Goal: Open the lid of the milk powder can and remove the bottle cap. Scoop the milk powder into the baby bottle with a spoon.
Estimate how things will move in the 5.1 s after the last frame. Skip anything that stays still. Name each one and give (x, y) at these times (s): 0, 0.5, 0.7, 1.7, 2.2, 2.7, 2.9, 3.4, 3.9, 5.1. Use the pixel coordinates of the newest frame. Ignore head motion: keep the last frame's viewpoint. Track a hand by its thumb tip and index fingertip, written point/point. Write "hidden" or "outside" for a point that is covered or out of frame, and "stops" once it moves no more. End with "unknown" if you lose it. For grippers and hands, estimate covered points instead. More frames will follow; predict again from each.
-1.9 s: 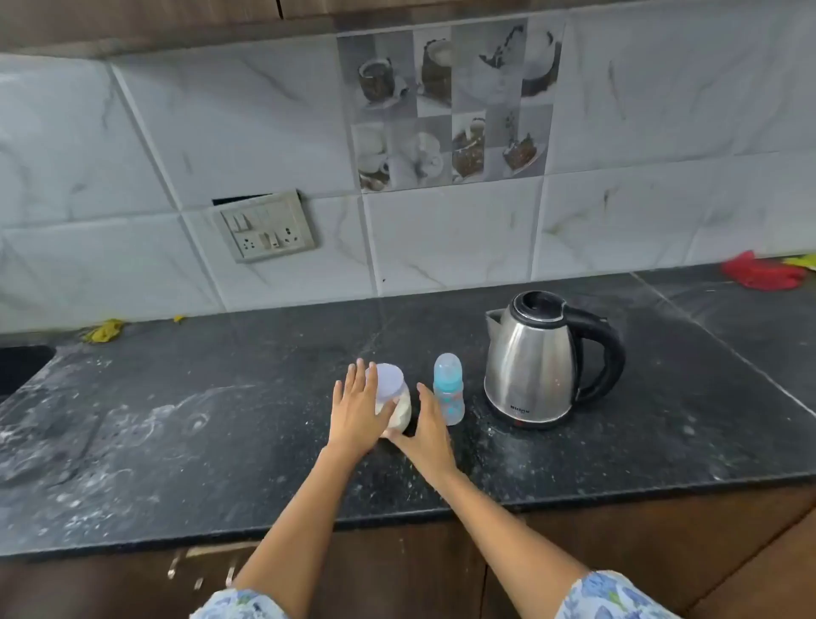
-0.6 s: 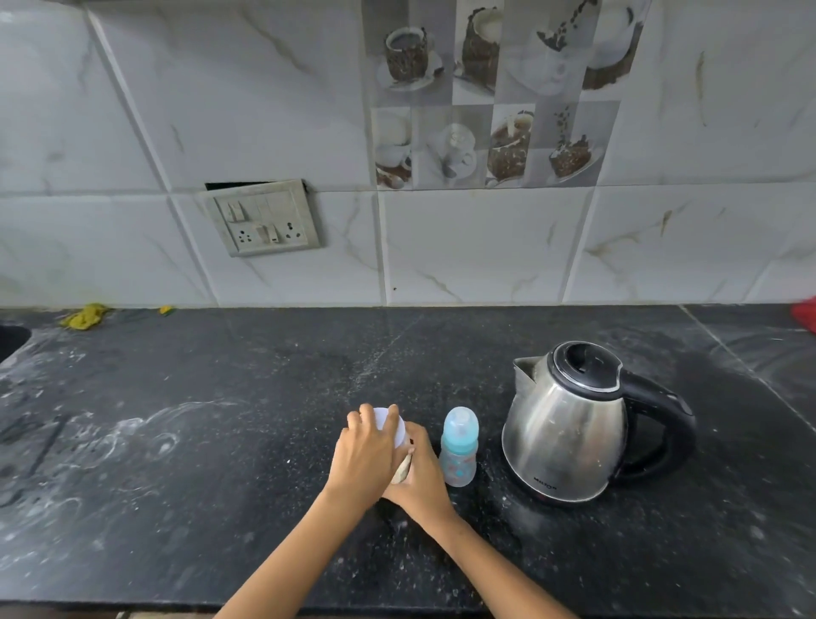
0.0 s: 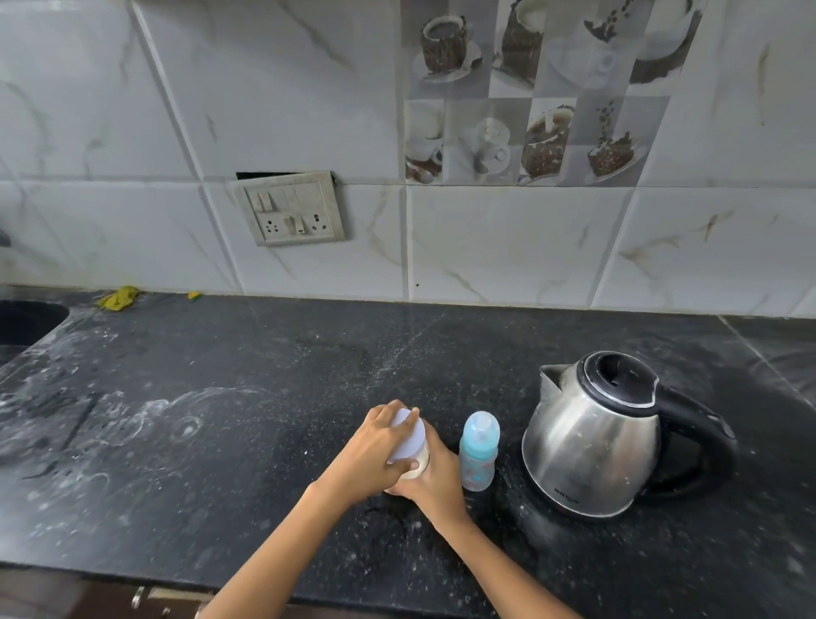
clear milk powder jar: (416, 465) (409, 465) (405, 463) (395, 448) (395, 448) (395, 448) (395, 448) (395, 448) (395, 448) (398, 456)
round lavender jar lid: (407, 435) (401, 435) (399, 433) (351, 527) (340, 528) stops
clear printed baby bottle: (477, 471) (477, 471) (477, 471) (477, 471) (477, 471) (476, 474) (495, 459) (488, 462) (489, 459) (461, 454)
blue bottle cap with clear dome: (481, 434) (481, 434) (481, 434) (481, 434) (481, 434) (480, 425) (487, 411) (477, 411) (459, 485) (465, 548)
left hand: (421, 454)/(414, 406) (412, 469)/(405, 397) (409, 465)/(402, 397) (370, 548)/(363, 498) (446, 512)/(442, 468) (486, 446)/(494, 400) (500, 429)/(497, 383) (499, 428)/(482, 384) (477, 506)/(469, 469) (417, 463)/(382, 411)
right hand: (380, 479)/(399, 427) (370, 486)/(406, 424) (371, 483)/(407, 422) (414, 505)/(435, 456) (464, 493)/(493, 470) (464, 465)/(474, 434) (465, 454)/(487, 430) (461, 466)/(484, 435) (467, 490)/(494, 458) (407, 439)/(383, 432)

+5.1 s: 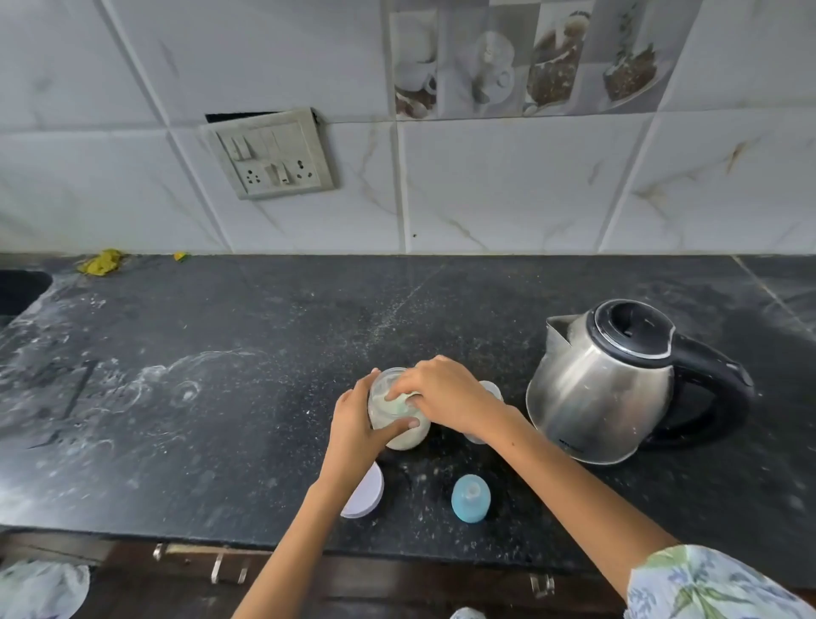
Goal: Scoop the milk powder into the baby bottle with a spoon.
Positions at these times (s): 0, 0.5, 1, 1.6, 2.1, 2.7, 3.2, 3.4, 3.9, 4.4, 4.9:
clear milk powder jar: (399, 413) (408, 417) (419, 418) (418, 421) (414, 416) (412, 412) (410, 411) (408, 410) (403, 409) (401, 409) (407, 407)
small mint measuring scoop: hidden hidden (426, 414) (427, 415) (427, 417) (433, 418) (432, 404) (427, 400) (416, 395) (414, 390) (445, 380)
left hand: (419, 420)/(381, 370) (432, 439)/(400, 382) (439, 444)/(413, 382) (446, 447)/(419, 384) (436, 442)/(405, 382) (431, 438)/(401, 380) (428, 434)/(397, 377) (425, 433)/(394, 379) (421, 425)/(391, 376) (416, 424)/(389, 376) (433, 423)/(396, 371)
right hand: (408, 396)/(383, 391) (438, 409)/(417, 409) (447, 402)/(431, 407) (447, 430)/(437, 441) (446, 416)/(447, 404) (455, 413)/(451, 411) (455, 410)/(445, 406) (450, 409)/(441, 404) (437, 401)/(430, 399) (434, 397)/(429, 395) (475, 394)/(474, 386)

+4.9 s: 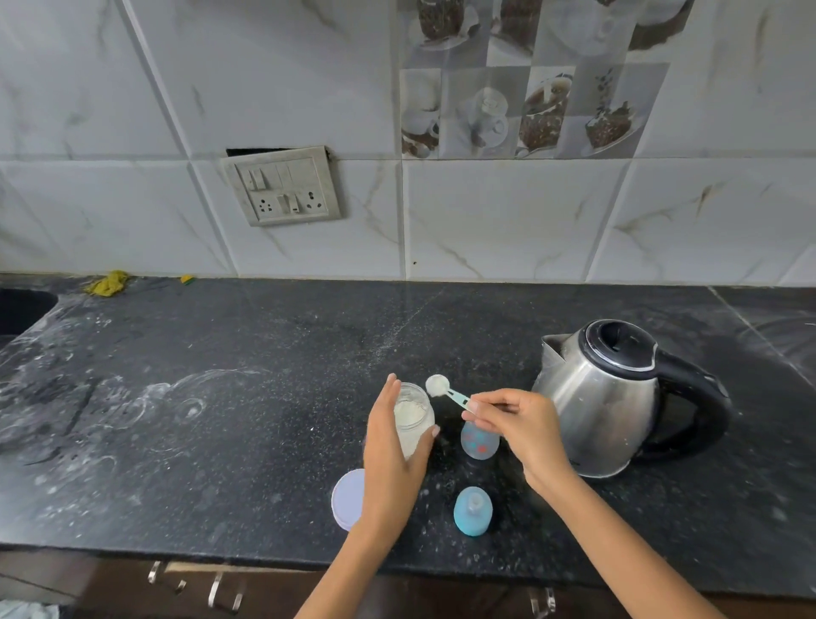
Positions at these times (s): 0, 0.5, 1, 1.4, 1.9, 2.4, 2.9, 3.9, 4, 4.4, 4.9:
clear printed baby bottle: (479, 438) (488, 424) (494, 420) (493, 424) (493, 422) (497, 422) (501, 427) (505, 435) stops
small mint measuring scoop: (450, 392) (520, 409) (518, 418) (509, 415) (505, 416) (510, 416) (519, 412) (512, 409) (511, 409) (481, 397) (408, 413)
left hand: (440, 433)/(405, 383) (503, 440)/(469, 394) (503, 442)/(485, 398) (506, 446)/(487, 402) (506, 446)/(487, 402) (506, 445)/(491, 403) (504, 452)/(493, 408) (503, 453)/(486, 414) (503, 456)/(484, 416) (464, 468)/(445, 434) (433, 480)/(418, 453)
right hand: (479, 406)/(478, 398) (544, 426)/(544, 417) (540, 432)/(541, 423) (535, 440)/(527, 418) (535, 448)/(524, 425) (543, 440)/(527, 420) (546, 406)/(536, 399) (538, 410)/(529, 400) (536, 412)/(531, 402) (501, 408)/(501, 395) (413, 395)/(418, 390)

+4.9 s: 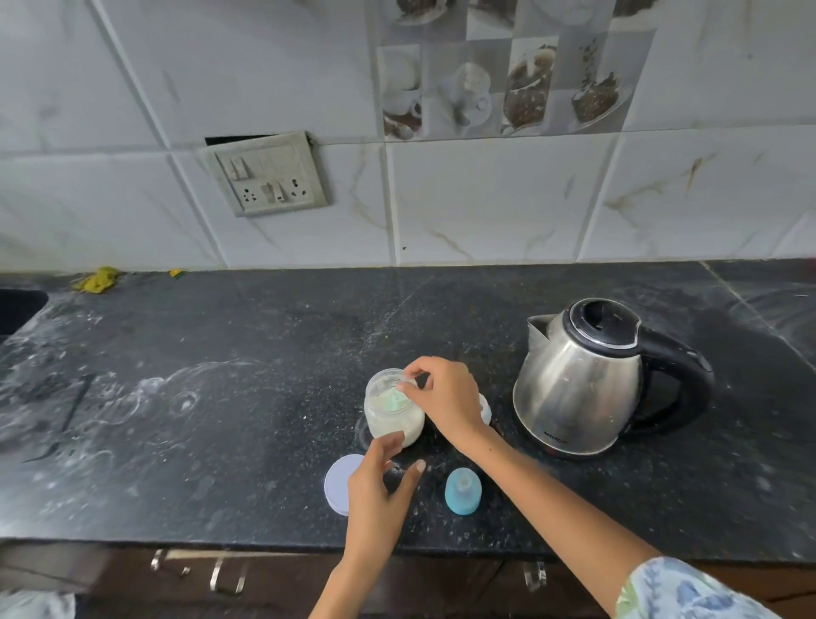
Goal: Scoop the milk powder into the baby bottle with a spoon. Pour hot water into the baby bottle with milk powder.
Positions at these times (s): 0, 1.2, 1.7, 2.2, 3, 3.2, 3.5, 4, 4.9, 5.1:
clear printed baby bottle: (485, 410) (504, 418) (527, 411) (531, 416) (523, 411) stops
steel electric kettle with black handle: (585, 379) (591, 382) (612, 389) (649, 408) (638, 404) stops
left hand: (421, 463)/(405, 437) (496, 428)/(467, 396) (506, 425)/(478, 391) (513, 439)/(497, 403) (515, 438)/(504, 400) stops
right hand: (399, 381)/(405, 375) (641, 380)/(652, 334) (641, 363)/(646, 316) (623, 367)/(610, 321) (596, 369)/(582, 328) (595, 369)/(581, 329) (592, 368)/(579, 329) (595, 365)/(579, 326) (598, 363)/(584, 325) (601, 362)/(586, 324)

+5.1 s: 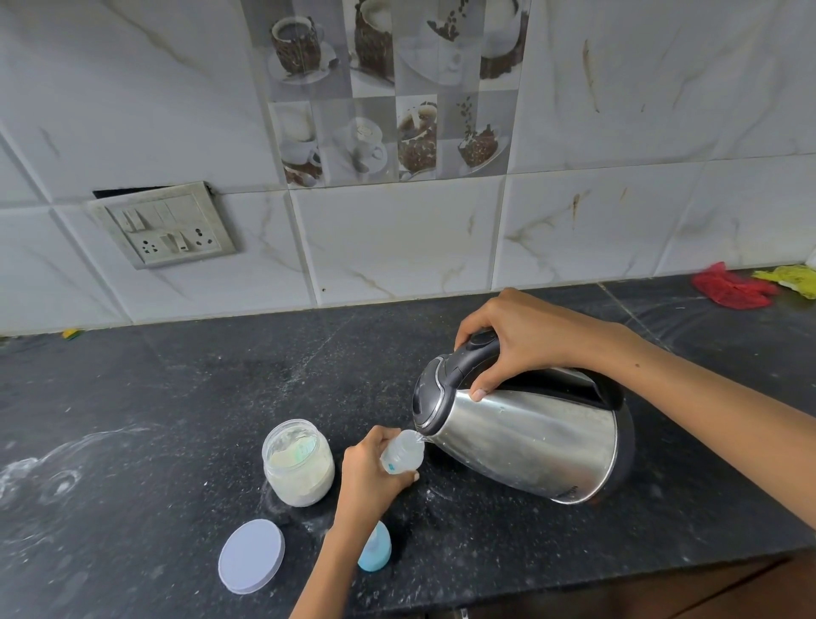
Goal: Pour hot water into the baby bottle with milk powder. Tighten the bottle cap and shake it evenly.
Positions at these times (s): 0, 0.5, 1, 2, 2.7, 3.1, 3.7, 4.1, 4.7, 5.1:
clear printed baby bottle: (402, 454) (392, 459) (385, 458) (367, 464) (341, 506) (351, 519) (349, 528) (348, 528) (352, 526) (353, 485)
blue bottle cap with clear dome: (376, 548) (376, 548) (376, 548) (376, 548) (411, 506) (377, 479) (363, 485) (364, 485) (362, 483) (350, 412)
steel electric kettle with black handle: (520, 429) (510, 434) (489, 424) (471, 419) stops
left hand: (420, 479)/(404, 438) (412, 477)/(389, 441) (404, 469)/(376, 438) (385, 479)/(358, 441) (363, 521)/(332, 480) (380, 530)/(353, 485) (372, 525)/(358, 487) (371, 526)/(364, 494) (372, 518)/(364, 484) (355, 469)/(365, 444)
right hand: (469, 397)/(458, 359) (486, 396)/(471, 355) (512, 392)/(508, 345) (507, 404)/(515, 389) (392, 529)/(406, 485) (363, 497)/(359, 449) (330, 514)/(364, 461) (333, 509)/(362, 456) (333, 528)/(352, 459) (343, 501)/(368, 444)

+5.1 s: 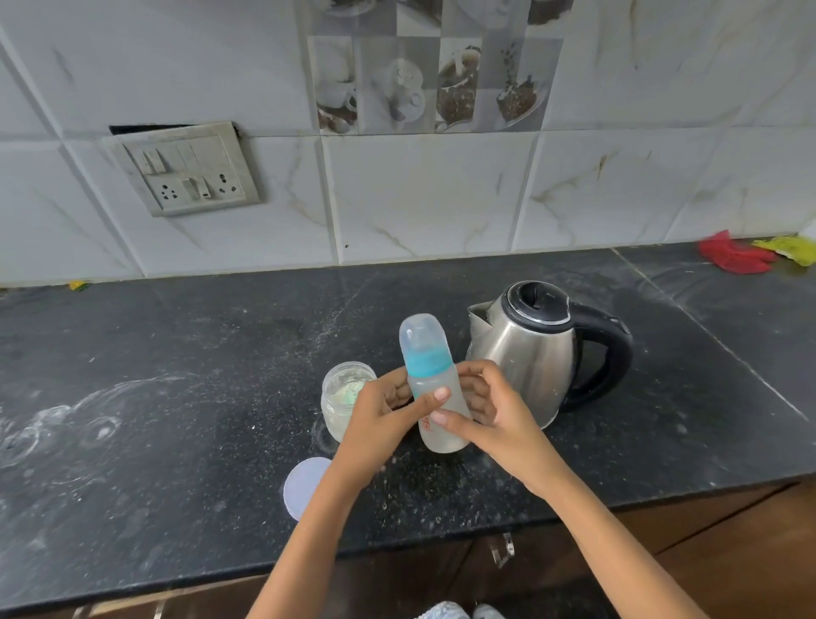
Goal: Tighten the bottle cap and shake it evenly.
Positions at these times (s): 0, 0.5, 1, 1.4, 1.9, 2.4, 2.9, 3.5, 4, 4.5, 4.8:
clear printed baby bottle: (440, 410) (452, 401) (461, 390) (475, 393) (466, 375) (461, 393) (479, 410) (489, 449) (521, 478) (534, 492) (545, 495)
blue bottle cap with clear dome: (425, 346) (426, 327) (445, 316) (459, 301) (447, 312) (448, 318) (505, 342) (528, 380) (551, 400) (569, 413) (573, 410)
left hand: (445, 394)/(446, 373) (430, 353)/(440, 330) (474, 340)/(455, 315) (470, 327)/(468, 311) (481, 335)/(451, 280) (451, 338)/(452, 289) (423, 395)/(425, 363) (447, 505)/(429, 451) (443, 489)/(428, 459) stops
right hand: (436, 423)/(448, 375) (452, 385)/(421, 366) (443, 375)/(436, 342) (495, 329)/(420, 351) (442, 362)/(440, 322) (450, 357)/(425, 348) (487, 391)/(512, 311) (519, 413)/(542, 342) (536, 450)/(558, 357) (556, 467)/(571, 373) (550, 486)/(572, 369)

